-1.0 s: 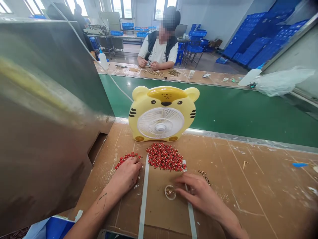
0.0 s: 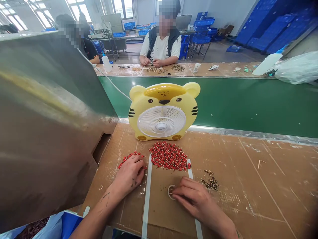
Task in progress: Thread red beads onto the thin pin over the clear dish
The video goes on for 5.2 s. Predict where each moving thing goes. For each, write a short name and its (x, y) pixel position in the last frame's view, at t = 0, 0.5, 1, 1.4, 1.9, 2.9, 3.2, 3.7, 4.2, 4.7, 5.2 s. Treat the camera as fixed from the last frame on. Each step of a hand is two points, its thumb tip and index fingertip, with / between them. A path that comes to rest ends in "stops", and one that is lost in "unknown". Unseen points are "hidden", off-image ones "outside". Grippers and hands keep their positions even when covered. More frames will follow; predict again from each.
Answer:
thin wooden pin: (171, 193) (172, 191) (173, 195) (173, 194) (176, 190) (171, 180) (176, 193) stops
red bead: hidden hidden (156, 170) (162, 176) (164, 178) (165, 182) (166, 182) (165, 182) (165, 181) (165, 183) (165, 178)
left hand: (141, 167)/(144, 172) (139, 167)/(142, 171) (155, 171)/(154, 173) (164, 177)/(161, 179) (165, 179)/(161, 181) (165, 184)/(164, 187) (166, 184)/(164, 187) (166, 182)/(163, 186) (164, 184)/(163, 186) (162, 186)/(162, 189) (162, 177)/(164, 183)
right hand: (175, 193)/(173, 196) (176, 189)/(176, 194) (178, 189)/(179, 195) (178, 189)/(178, 194) (182, 187)/(183, 193) (178, 176)/(181, 183) (180, 188)/(184, 194) (209, 169)/(206, 172) (186, 181)/(184, 184) (169, 182)/(167, 188) (169, 180)/(168, 184)

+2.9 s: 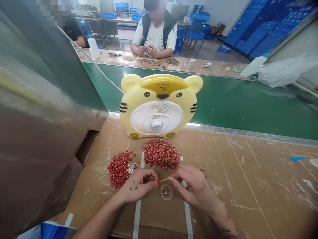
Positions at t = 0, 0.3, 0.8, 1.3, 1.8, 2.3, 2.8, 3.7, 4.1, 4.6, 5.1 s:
thin wooden pin: (164, 180) (168, 192) (167, 191) (167, 191) (167, 191) (167, 191) (167, 191) (167, 191) (167, 191) (165, 191) (167, 189)
red bead: hidden hidden hidden hidden hidden hidden hidden hidden hidden (158, 174) (158, 181)
left hand: (158, 184)/(157, 187) (159, 184)/(157, 187) (160, 183)/(156, 187) (157, 184)/(156, 187) (155, 186)/(155, 189) (156, 178)/(157, 183) (157, 178)/(158, 183) (134, 156)/(137, 161) (135, 155)/(135, 158) (159, 176)/(154, 173) (157, 185)/(157, 182)
right hand: (173, 177)/(175, 184) (174, 188)/(178, 194) (201, 166)/(198, 169) (180, 181)/(178, 184) (162, 183)/(161, 189) (163, 180)/(161, 185) (162, 179)/(163, 185) (191, 161)/(187, 161) (179, 189)/(177, 187) (170, 192)/(168, 196) (172, 190)/(171, 197)

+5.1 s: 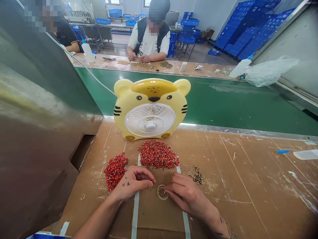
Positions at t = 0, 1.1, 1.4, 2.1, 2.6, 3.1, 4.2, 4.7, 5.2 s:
thin wooden pin: (163, 189) (162, 179) (162, 179) (163, 191) stops
red bead: (154, 182) (156, 179) (156, 180) (155, 180) (156, 180) (153, 175) (153, 176) (158, 174) hidden
small metal cap: hidden hidden hidden hidden (194, 166) (160, 176) (155, 177) hidden hidden
left hand: (153, 185)/(153, 182) (157, 183)/(158, 180) (157, 183)/(157, 180) (157, 183)/(156, 181) (158, 183)/(156, 181) (155, 177)/(155, 175) (154, 178)/(154, 180) (156, 180)/(158, 174) (126, 161)/(129, 162)
right hand: (167, 190)/(167, 196) (168, 177)/(170, 184) (169, 175)/(172, 183) (199, 166)/(195, 168) (196, 165)/(195, 168) (162, 177)/(160, 178) (157, 178)/(153, 179) (162, 174)/(160, 177) (180, 150)/(178, 154)

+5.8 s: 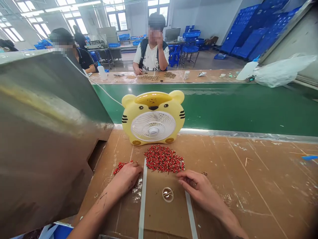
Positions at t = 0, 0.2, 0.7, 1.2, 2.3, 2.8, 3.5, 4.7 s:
thin wooden pin: (168, 193) (168, 193) (170, 193) (168, 196) (167, 182) (170, 196) stops
red bead: hidden hidden (157, 175) (157, 177) (160, 182) (161, 182) (160, 181) (159, 180)
left hand: (139, 171)/(141, 179) (140, 173)/(145, 178) (157, 175)/(157, 172) (157, 178)/(157, 175) (161, 184)/(162, 181) (162, 185)/(162, 182) (161, 183)/(161, 180) (159, 181)/(161, 181)
right hand: (181, 180)/(177, 180) (178, 190)/(175, 188) (172, 191)/(173, 196) (172, 193)/(172, 199) (173, 180)/(173, 187) (174, 193)/(177, 198) (197, 179)/(195, 185) (161, 180)/(159, 181)

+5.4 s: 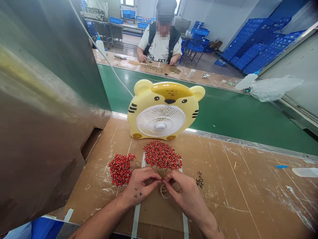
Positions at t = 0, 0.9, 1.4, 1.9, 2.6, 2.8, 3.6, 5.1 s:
thin wooden pin: (164, 191) (164, 191) (164, 191) (164, 191) (164, 191) (164, 191) (164, 188) (167, 176)
red bead: (162, 180) (161, 176) (163, 178) (186, 160) hidden hidden hidden hidden
left hand: (160, 181)/(164, 182) (159, 177)/(160, 177) (161, 179)/(163, 179) (143, 165)/(148, 164) (132, 156)/(135, 159) (130, 155)/(134, 158) (157, 173)/(156, 166) (160, 175)/(159, 174)
right hand: (167, 180)/(167, 186) (165, 178)/(166, 181) (165, 177)/(166, 180) (189, 161)/(190, 162) (197, 177)/(194, 179) (186, 184)/(184, 186) (168, 188)/(167, 192) (174, 177)/(173, 181)

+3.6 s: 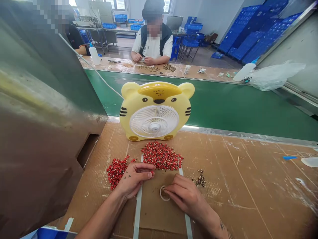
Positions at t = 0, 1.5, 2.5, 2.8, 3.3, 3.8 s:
thin wooden pin: (163, 190) (164, 178) (166, 193) stops
left hand: (154, 176)/(152, 168) (157, 177)/(157, 176) (156, 175)/(154, 172) stops
right hand: (167, 190)/(166, 194) (172, 178)/(171, 182) (185, 183)/(184, 184) (201, 181)/(196, 182) (198, 178)/(195, 182) (184, 177)/(185, 182)

